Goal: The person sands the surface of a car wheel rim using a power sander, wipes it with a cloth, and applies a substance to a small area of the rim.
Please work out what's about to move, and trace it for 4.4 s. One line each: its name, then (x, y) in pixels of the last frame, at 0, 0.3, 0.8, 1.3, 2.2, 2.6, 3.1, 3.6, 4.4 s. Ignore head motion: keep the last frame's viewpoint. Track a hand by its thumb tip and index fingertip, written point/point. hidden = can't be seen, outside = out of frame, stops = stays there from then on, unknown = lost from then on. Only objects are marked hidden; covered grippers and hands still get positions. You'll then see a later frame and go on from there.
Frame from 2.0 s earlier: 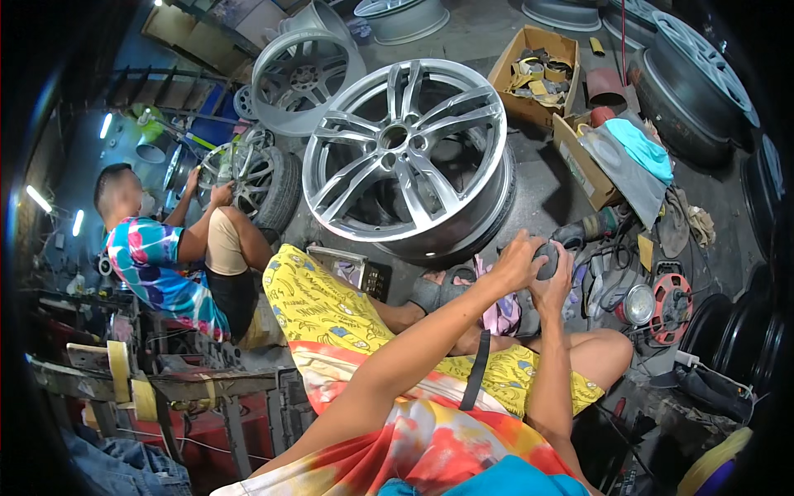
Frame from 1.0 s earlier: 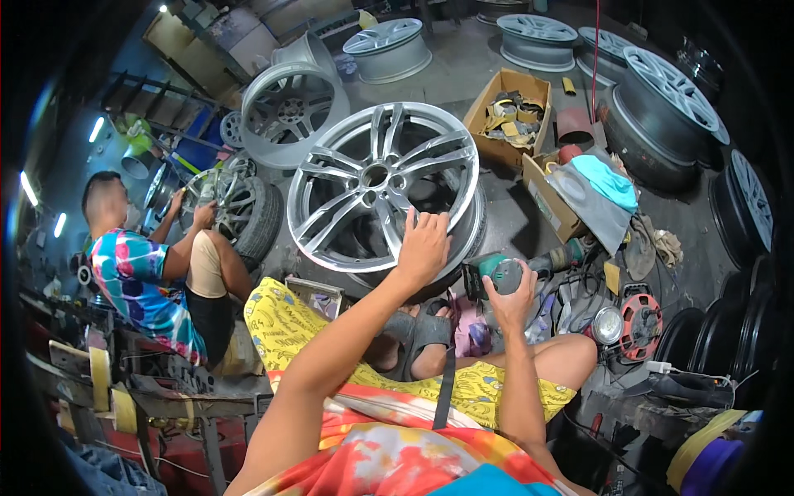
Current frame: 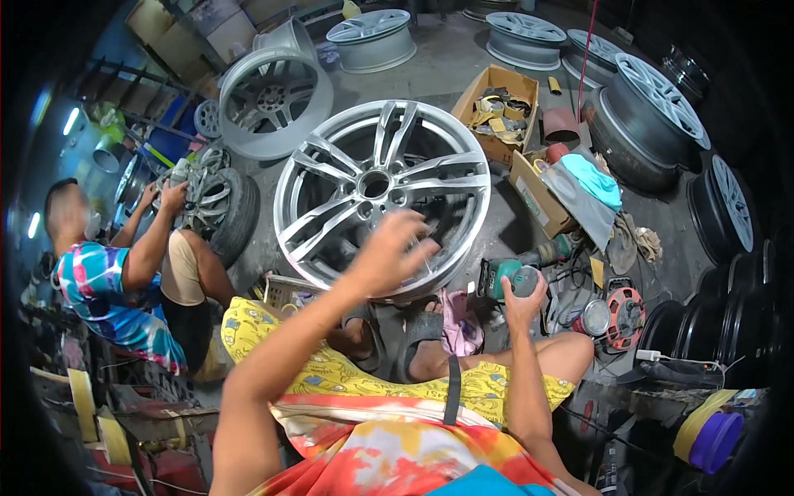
silver twin-spoke wheel rim: (380, 196) (382, 197) (385, 183) (375, 182) (378, 179) stops
green and gray power sander: (512, 279) (508, 281) (513, 282) (514, 196) (495, 196) (480, 197) (489, 183) (481, 189) (480, 187)
left hand: (429, 245)/(421, 228) (289, 214)/(279, 235) (288, 185)/(284, 199) (340, 168)/(329, 164) (354, 163)/(333, 175) stops
right hand: (505, 276)/(535, 267) (502, 277)/(531, 267) (508, 280)/(537, 267) (512, 201)/(543, 169) (490, 196)/(520, 157) (475, 200)/(503, 154) (481, 184)/(508, 141) (475, 194)/(498, 148) (478, 191)/(496, 146)

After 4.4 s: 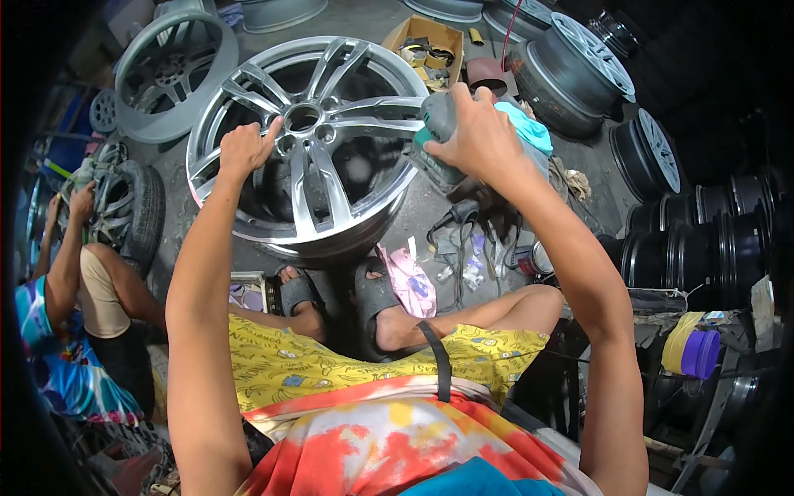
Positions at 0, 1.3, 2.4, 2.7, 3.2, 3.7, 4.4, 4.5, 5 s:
green and gray power sander: (439, 136) (407, 179) (418, 157) (385, 199) (433, 164) (438, 173) (429, 202) (447, 175) (408, 229)
left hand: (281, 118)/(254, 137) (479, 99)/(443, 123) (481, 77)/(458, 106) (472, 118)/(441, 147) (508, 108)/(476, 119) (372, 137)/(364, 114) (375, 143)/(368, 124) stops
right hand: (437, 141)/(458, 93) (395, 169)/(413, 142) (420, 145)/(440, 124) (396, 192)/(412, 165) (421, 155)/(447, 137) (424, 188)/(461, 147) (423, 210)/(465, 192) (448, 177)/(472, 171) (416, 223)/(427, 223)

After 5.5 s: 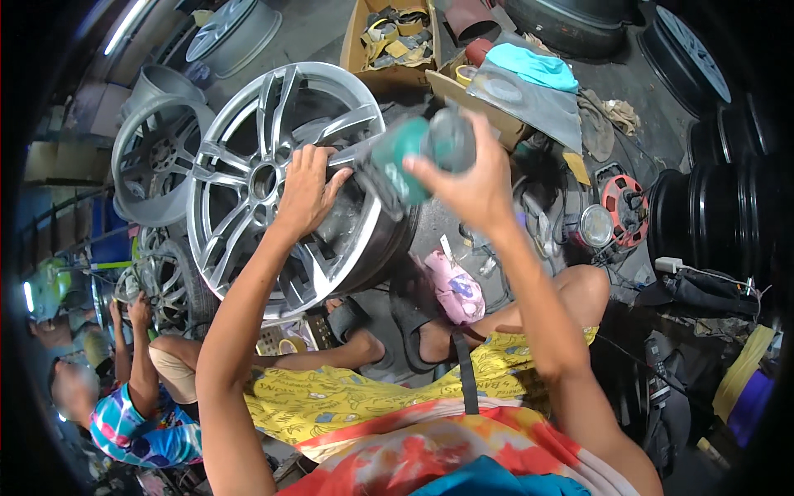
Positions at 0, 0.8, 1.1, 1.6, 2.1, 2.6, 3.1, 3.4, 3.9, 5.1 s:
silver twin-spoke wheel rim: (282, 187) (281, 189) (279, 189) (280, 190) (285, 188) (284, 186) (281, 188) (279, 190) (281, 192) (271, 206)
green and gray power sander: (416, 157) (412, 123) (409, 137) (403, 161) (388, 260) (415, 118) (417, 177) (414, 125) (352, 304) (363, 260)
left hand: (346, 168)/(333, 148) (355, 165)/(338, 145) (354, 165)/(337, 145) (352, 164)/(334, 143) (348, 168)/(333, 147) (350, 164)/(335, 143) (350, 166)/(335, 145) (354, 163)/(337, 146) (350, 162)/(340, 143) (350, 146)/(346, 136)
right hand: (411, 162)/(452, 113) (406, 133)/(430, 65) (403, 143)/(425, 71) (399, 176)/(428, 103) (381, 277)/(424, 225) (410, 116)/(448, 84) (404, 186)/(454, 137) (407, 126)/(441, 82) (360, 334)/(360, 295) (371, 262)/(368, 185)

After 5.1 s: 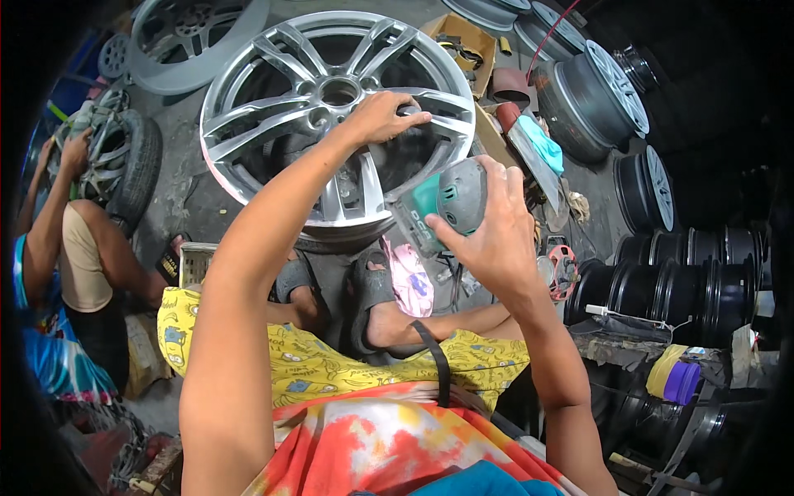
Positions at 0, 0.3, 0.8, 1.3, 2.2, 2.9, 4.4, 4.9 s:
green and gray power sander: (442, 203) (479, 165) (464, 176) (463, 173) (478, 159) (485, 141) (477, 239) (478, 233)
left hand: (431, 117)/(417, 109) (431, 104)/(417, 107) (428, 99)/(414, 106) (427, 100)/(414, 107) (425, 94)/(415, 105) (409, 85)/(406, 102) (418, 222)/(420, 175) (444, 208)/(437, 168)
right hand: (446, 208)/(492, 151) (479, 170)/(520, 124) (465, 185)/(510, 131) (468, 181)/(508, 128) (474, 163)/(517, 118) (477, 145)/(518, 112) (475, 237)/(505, 227) (474, 229)/(503, 221)

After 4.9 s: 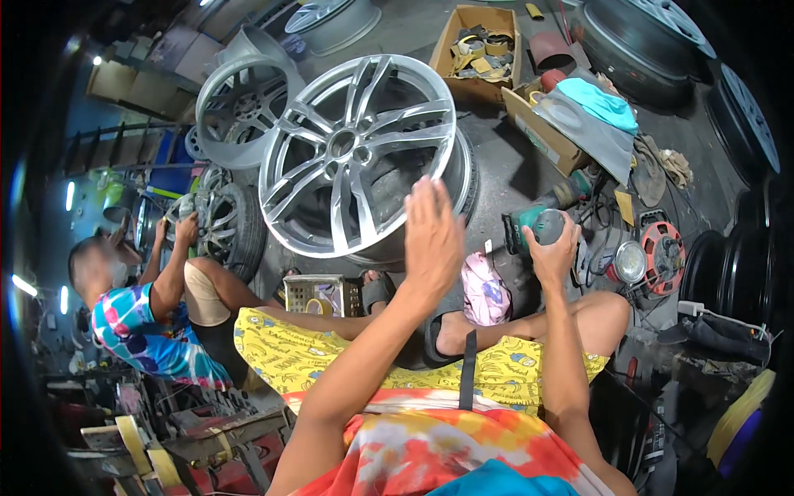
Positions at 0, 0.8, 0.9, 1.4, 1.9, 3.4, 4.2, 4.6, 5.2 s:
green and gray power sander: (535, 228) (523, 237) (521, 238) (525, 189) (452, 166) (441, 155) (443, 157) (443, 151) (474, 123)
left hand: (458, 215)/(434, 180) (434, 259)/(413, 222) (451, 246)/(431, 212) (421, 272)/(397, 245) (408, 251)/(383, 253) (433, 137)/(440, 104) (428, 131)/(440, 100) (429, 128)/(441, 101) (422, 97)/(422, 85)
right hand: (528, 225)/(561, 208) (517, 236)/(548, 214) (516, 237)/(546, 214) (519, 197)/(553, 156) (449, 168)/(466, 107) (447, 161)/(451, 92) (447, 160)/(449, 88) (448, 159)/(452, 90) (464, 127)/(490, 76)

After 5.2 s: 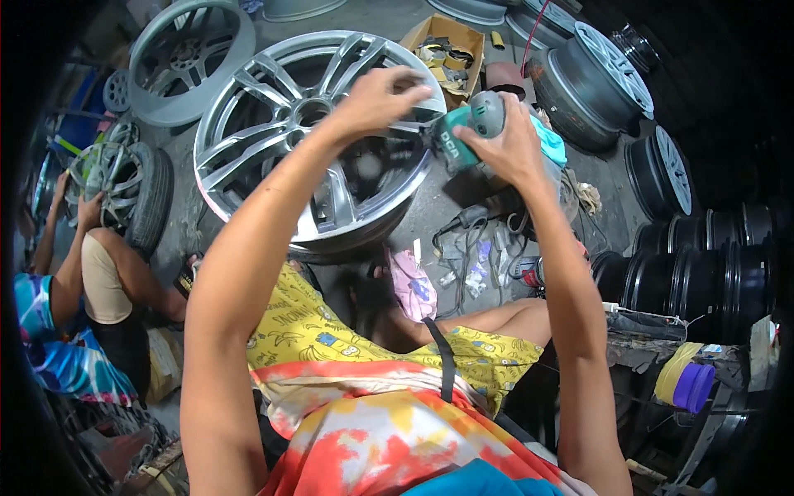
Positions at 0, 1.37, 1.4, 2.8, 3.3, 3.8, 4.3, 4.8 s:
green and gray power sander: (465, 130) (437, 152) (436, 149) (440, 138) (458, 130) (441, 172) (463, 125) (456, 129)
left hand: (429, 92)/(420, 80) (386, 137)/(369, 93) stops
right hand: (457, 132)/(494, 95) (437, 157)/(466, 107) (438, 153)/(467, 104) (439, 149)/(471, 103) (451, 130)/(495, 98) (432, 184)/(475, 148) (456, 127)/(482, 79) (455, 124)/(480, 78)

